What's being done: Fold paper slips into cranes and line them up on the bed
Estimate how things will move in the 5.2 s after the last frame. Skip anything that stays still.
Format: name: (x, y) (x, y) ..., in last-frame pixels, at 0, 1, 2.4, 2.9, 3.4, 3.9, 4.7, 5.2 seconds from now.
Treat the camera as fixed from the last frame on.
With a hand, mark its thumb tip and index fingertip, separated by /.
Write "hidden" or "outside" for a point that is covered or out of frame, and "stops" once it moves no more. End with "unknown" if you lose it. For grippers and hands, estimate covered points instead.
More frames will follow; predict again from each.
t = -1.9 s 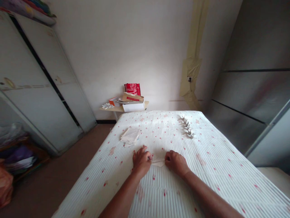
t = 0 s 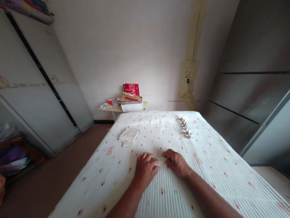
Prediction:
partly folded white paper slip: (160, 161) (157, 162) (155, 162) (156, 163) (155, 165) (154, 163) stops
left hand: (157, 167)/(159, 164) (150, 164)/(157, 161) (155, 167)/(155, 165) (152, 163)/(155, 166) (151, 166)/(157, 165) (147, 166)/(151, 170) (151, 168)/(150, 173) (150, 167)/(151, 173)
right hand: (170, 163)/(161, 159) (162, 164)/(159, 167) (162, 161)/(157, 162) (163, 165)/(156, 161) (160, 166)/(155, 165) (159, 167)/(156, 165) (157, 169)/(156, 168) (156, 168)/(157, 171)

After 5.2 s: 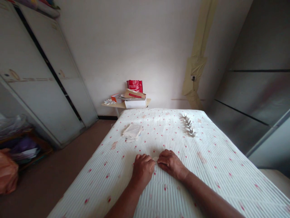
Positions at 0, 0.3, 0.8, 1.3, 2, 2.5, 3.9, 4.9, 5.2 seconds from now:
left hand: (153, 163)/(153, 168) (153, 164)/(153, 168) (151, 163)/(153, 165) (150, 164)/(152, 162) (150, 163)/(152, 163) (152, 165)/(155, 165) (158, 170)/(155, 165) (152, 165)/(155, 163) (152, 165)/(155, 167)
right hand: (159, 164)/(160, 167) (160, 162)/(160, 166) (162, 160)/(159, 163) (162, 160)/(159, 162) (161, 161)/(159, 161) (166, 160)/(159, 160) (161, 156)/(154, 154) (158, 162)/(155, 163) (158, 162)/(155, 166)

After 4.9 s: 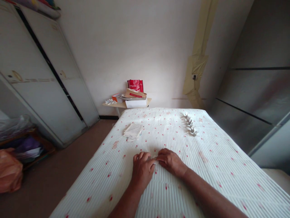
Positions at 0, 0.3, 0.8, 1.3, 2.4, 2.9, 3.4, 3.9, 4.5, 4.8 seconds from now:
right hand: (160, 162)/(156, 163) (159, 162)/(156, 165) (159, 162)/(157, 165) (159, 160)/(157, 164) (160, 159)/(158, 160) (162, 158)/(158, 159) (162, 158)/(158, 156) (158, 156)/(156, 158) stops

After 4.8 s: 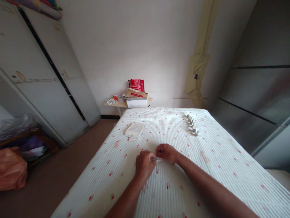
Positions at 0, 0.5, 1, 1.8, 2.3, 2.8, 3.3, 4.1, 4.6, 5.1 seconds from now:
right hand: (159, 155)/(157, 157) (159, 158)/(157, 157) (160, 159)/(158, 159) (158, 161)/(158, 163) (157, 160)/(158, 162) (156, 161)/(159, 161) (157, 159)/(160, 161) (160, 157)/(158, 157) (159, 157)/(160, 159) (159, 157)/(160, 159)

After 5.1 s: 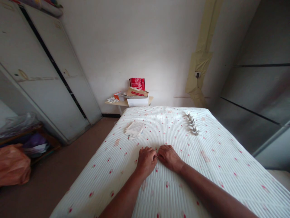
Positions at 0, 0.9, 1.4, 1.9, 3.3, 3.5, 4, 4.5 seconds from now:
left hand: (154, 157)/(156, 159) (152, 157)/(154, 159) (152, 157)/(154, 160) (153, 157)/(155, 159) (154, 157)/(156, 159) (154, 166)/(158, 160) stops

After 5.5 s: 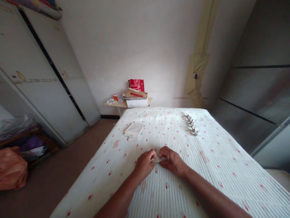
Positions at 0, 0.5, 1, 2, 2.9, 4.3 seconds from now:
right hand: (164, 163)/(160, 159) (160, 158)/(159, 161) (159, 162)/(162, 165) (163, 160)/(161, 162) (165, 160)/(161, 156) (159, 157)/(156, 159)

